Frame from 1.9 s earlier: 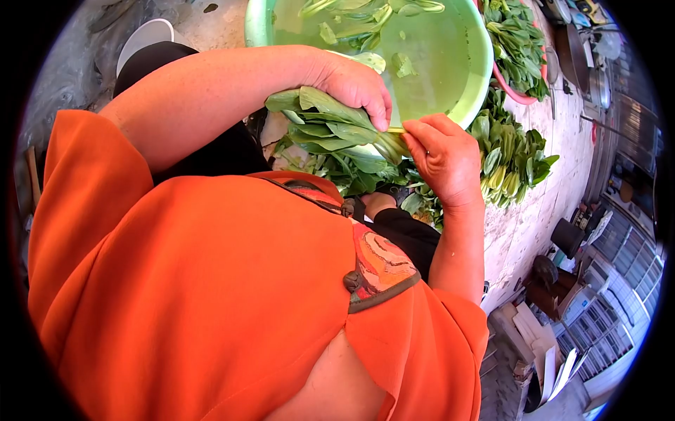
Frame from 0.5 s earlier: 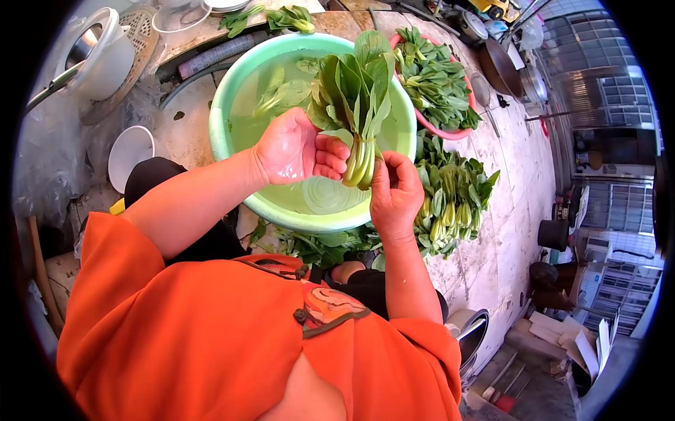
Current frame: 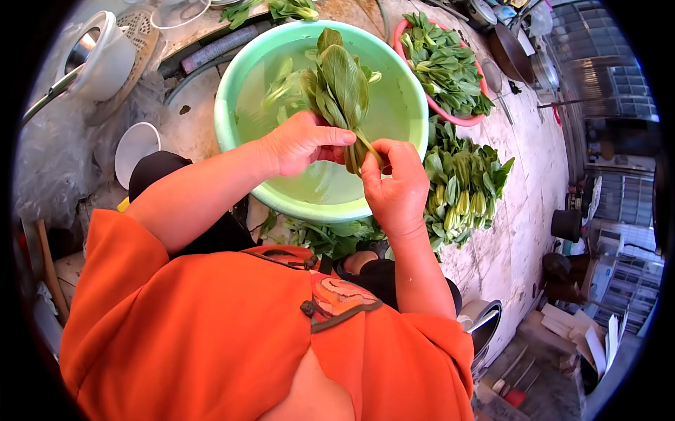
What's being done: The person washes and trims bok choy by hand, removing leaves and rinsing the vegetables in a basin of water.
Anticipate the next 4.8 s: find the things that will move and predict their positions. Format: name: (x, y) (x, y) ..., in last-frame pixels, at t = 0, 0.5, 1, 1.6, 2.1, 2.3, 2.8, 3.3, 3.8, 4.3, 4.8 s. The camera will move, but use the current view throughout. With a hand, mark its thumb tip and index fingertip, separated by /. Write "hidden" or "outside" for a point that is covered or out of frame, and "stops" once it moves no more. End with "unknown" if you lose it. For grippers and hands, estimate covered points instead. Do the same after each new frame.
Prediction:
bunch of bok choy: (343, 100) (340, 106) (337, 104) (342, 106) (351, 110) (352, 117) (348, 126) (337, 117) (333, 116) (328, 113) (334, 112)
left hand: (351, 134)/(358, 127) (351, 135)/(356, 129) (353, 144)/(350, 137) (353, 144)/(353, 135) (348, 154)/(353, 141) (344, 155)/(353, 145) (341, 155)/(345, 152) (339, 145)/(338, 141) (338, 141)/(336, 141) (341, 144)/(340, 145) (340, 147)/(339, 144)
right hand: (371, 155)/(377, 150) (369, 157)/(373, 148) (361, 161)/(368, 154) (360, 166)/(370, 162) (362, 164)/(367, 160) (365, 165)/(367, 163) (359, 163)/(357, 165) (345, 165)/(351, 155) (350, 161)/(351, 153) (346, 159)/(353, 149) (344, 163)/(356, 160)

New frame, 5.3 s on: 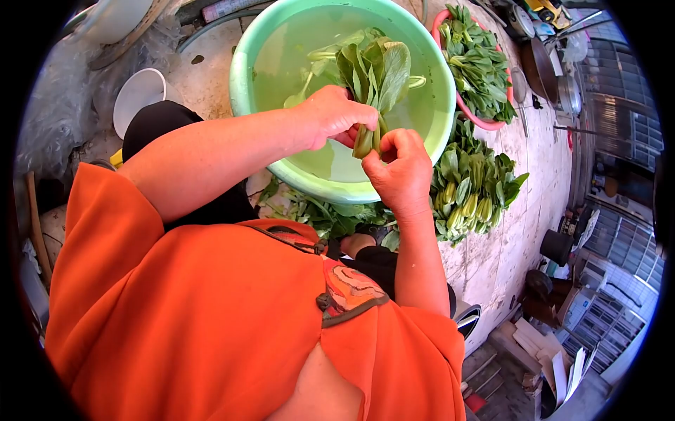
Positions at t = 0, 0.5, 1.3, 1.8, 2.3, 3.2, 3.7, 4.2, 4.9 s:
bunch of bok choy: (374, 89) (377, 87) (372, 89) (367, 87) (359, 97) (357, 130) (454, 185) hidden hidden
small light green bok choy: hidden hidden hidden hidden hidden (402, 102) (402, 102) (402, 102) (375, 115)
left hand: (375, 123)/(373, 115) (376, 123)/(374, 113) (379, 129)/(383, 111) (377, 127)/(382, 111) (374, 139)/(384, 114) (333, 191)/(348, 177) (321, 190)/(338, 178) (316, 192)/(323, 184) (342, 87)/(348, 75)
right hand: (373, 154)/(386, 151) (372, 154)/(385, 146) (366, 138)/(390, 118) (367, 140)/(388, 118) (376, 148)/(399, 122) (380, 167)/(391, 150) (457, 160)/(471, 163) (409, 115)/(415, 114) (379, 124)/(380, 129)

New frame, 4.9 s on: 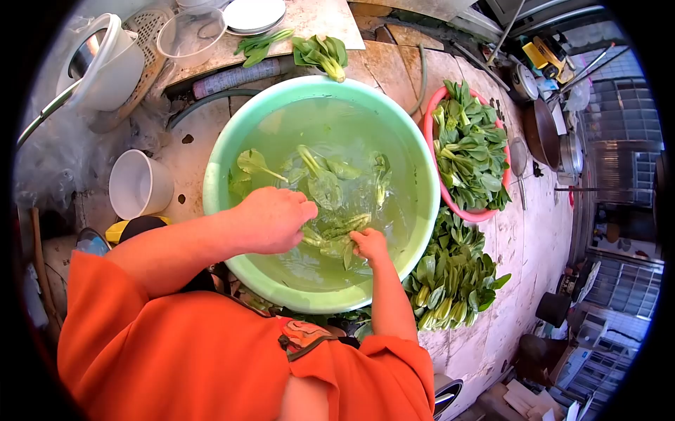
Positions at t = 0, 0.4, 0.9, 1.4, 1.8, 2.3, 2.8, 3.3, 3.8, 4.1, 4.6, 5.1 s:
green plastic basin: (322, 195) (321, 196) (321, 202) (323, 188) (317, 183) (307, 184) (314, 185) (319, 190) stops
large bok choy head: (322, 56) (322, 56) (322, 56) (311, 72) (303, 210) (303, 210) (303, 210) (303, 210) hidden hidden hidden hidden
small bok choy head: hidden hidden (336, 59) (336, 59) (336, 59) (333, 91) (298, 53) (328, 64) (312, 202) (312, 202) hidden hidden
slender bok choy head: (262, 45) (262, 45) (262, 45) (262, 45) (262, 45) (262, 45) (262, 45) (279, 43) (278, 185) (278, 185) hidden hidden
small dark bok choy head: hidden hidden (225, 132) (225, 132) (225, 132) (225, 132) (225, 132) (225, 132) (231, 159) (252, 164) (300, 176) (284, 226)
small light green bok choy: (346, 232) (329, 233) hidden hidden hidden hidden hidden hidden hidden hidden hidden hidden
left hand: (294, 234)/(303, 218) (269, 108)/(263, 91) (269, 104)/(266, 93) (269, 107)/(267, 92) (267, 107)/(265, 94) (268, 106)/(264, 97) (267, 109)/(264, 100) (261, 108)/(264, 100) (231, 152)/(240, 151) (213, 142)/(215, 139) (282, 171)/(303, 150) (295, 246)/(297, 230)
right hand: (352, 235)/(355, 238) (388, 168)/(399, 158) (396, 131)/(410, 123) (320, 83)/(322, 66) (354, 89)/(353, 85) (334, 98)/(337, 96) (290, 41)/(288, 27) (303, 54)/(301, 44) (281, 216)/(280, 199) (312, 233)/(313, 214) (352, 233)/(350, 207) (349, 263)/(344, 249)

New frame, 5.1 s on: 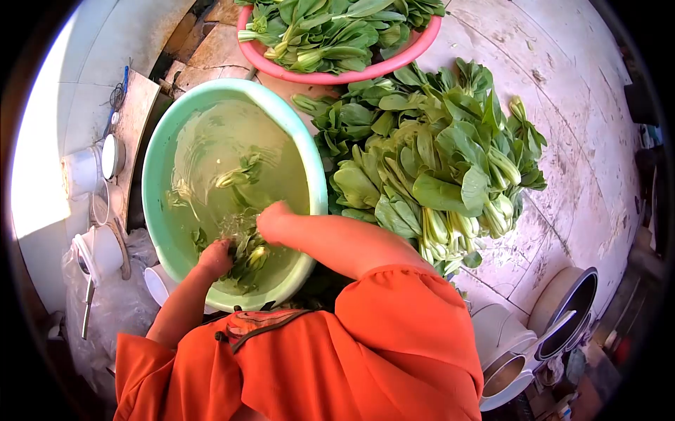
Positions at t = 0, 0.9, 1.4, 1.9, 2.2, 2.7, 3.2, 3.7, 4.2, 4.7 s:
pale-stemmed bok choy: (314, 108) (314, 108) (309, 105) (308, 106) (304, 114) (304, 103) (313, 97) (232, 219) (247, 198) (225, 203)
left hand: (228, 258)/(229, 243) (307, 273)/(293, 227) (317, 269)/(303, 226) (319, 269)/(301, 225) (318, 269)/(302, 225) (319, 268)/(301, 224) (232, 290)/(234, 258) (133, 287)/(128, 269) (125, 263)/(118, 248) (126, 248)/(119, 226)
right hand: (279, 241)/(271, 230) (326, 124)/(327, 123) (325, 110)/(324, 110) (323, 119)/(324, 108) (323, 113)/(322, 109) (316, 107)/(316, 105) (304, 120)/(319, 106) (217, 244)/(221, 224) (231, 218)/(239, 205) (207, 226)/(216, 217)

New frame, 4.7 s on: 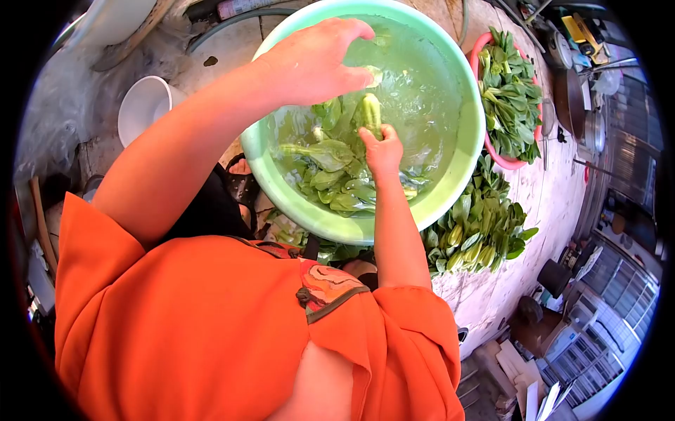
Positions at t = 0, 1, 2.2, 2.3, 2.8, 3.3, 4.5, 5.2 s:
pale-stemmed bok choy: (369, 121) (325, 34) (385, 207) (384, 225) (393, 213) (392, 233) (411, 232) (403, 220)
broad bok choy leaf: hidden hidden hidden hidden hidden (374, 268) (400, 263) (387, 248)
left hand: (363, 76)/(362, 36) (358, 4)/(346, 8) (430, 215)/(429, 206) (425, 241)/(421, 224) (414, 225)/(437, 205) (412, 247)/(438, 233) (403, 228)/(426, 219) (410, 218)/(428, 195)
right hand: (362, 131)/(374, 132) (342, 96)/(354, 100) (461, 202)/(460, 172) (431, 199)/(435, 171) (478, 195)/(456, 173) (455, 223)/(460, 197) (449, 245)/(460, 211) (436, 227)/(445, 205)

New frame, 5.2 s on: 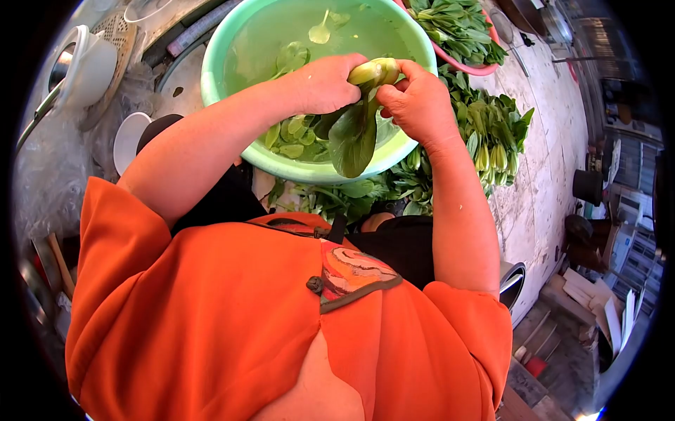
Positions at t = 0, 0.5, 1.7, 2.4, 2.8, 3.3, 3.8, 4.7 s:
pale-stemmed bok choy: (356, 107) (344, 66) (351, 89) (356, 104) (346, 117) (349, 126) (343, 133) (340, 108)
broad bok choy leaf: (353, 139) (390, 154) hidden hidden hidden hidden hidden hidden
left hand: (354, 95)/(367, 76) (338, 66)/(357, 47) (359, 82)/(373, 69) (372, 103)/(367, 74) (369, 109)/(374, 90) (368, 150)/(386, 112) (374, 131)/(379, 127) (372, 114)/(373, 106)
right hand: (382, 90)/(386, 75) (382, 92)/(380, 94) (376, 98)/(378, 89) (355, 83)/(384, 58) (370, 86)/(379, 67) (383, 91)/(388, 66) (362, 80)/(379, 76) (379, 65)/(390, 59)

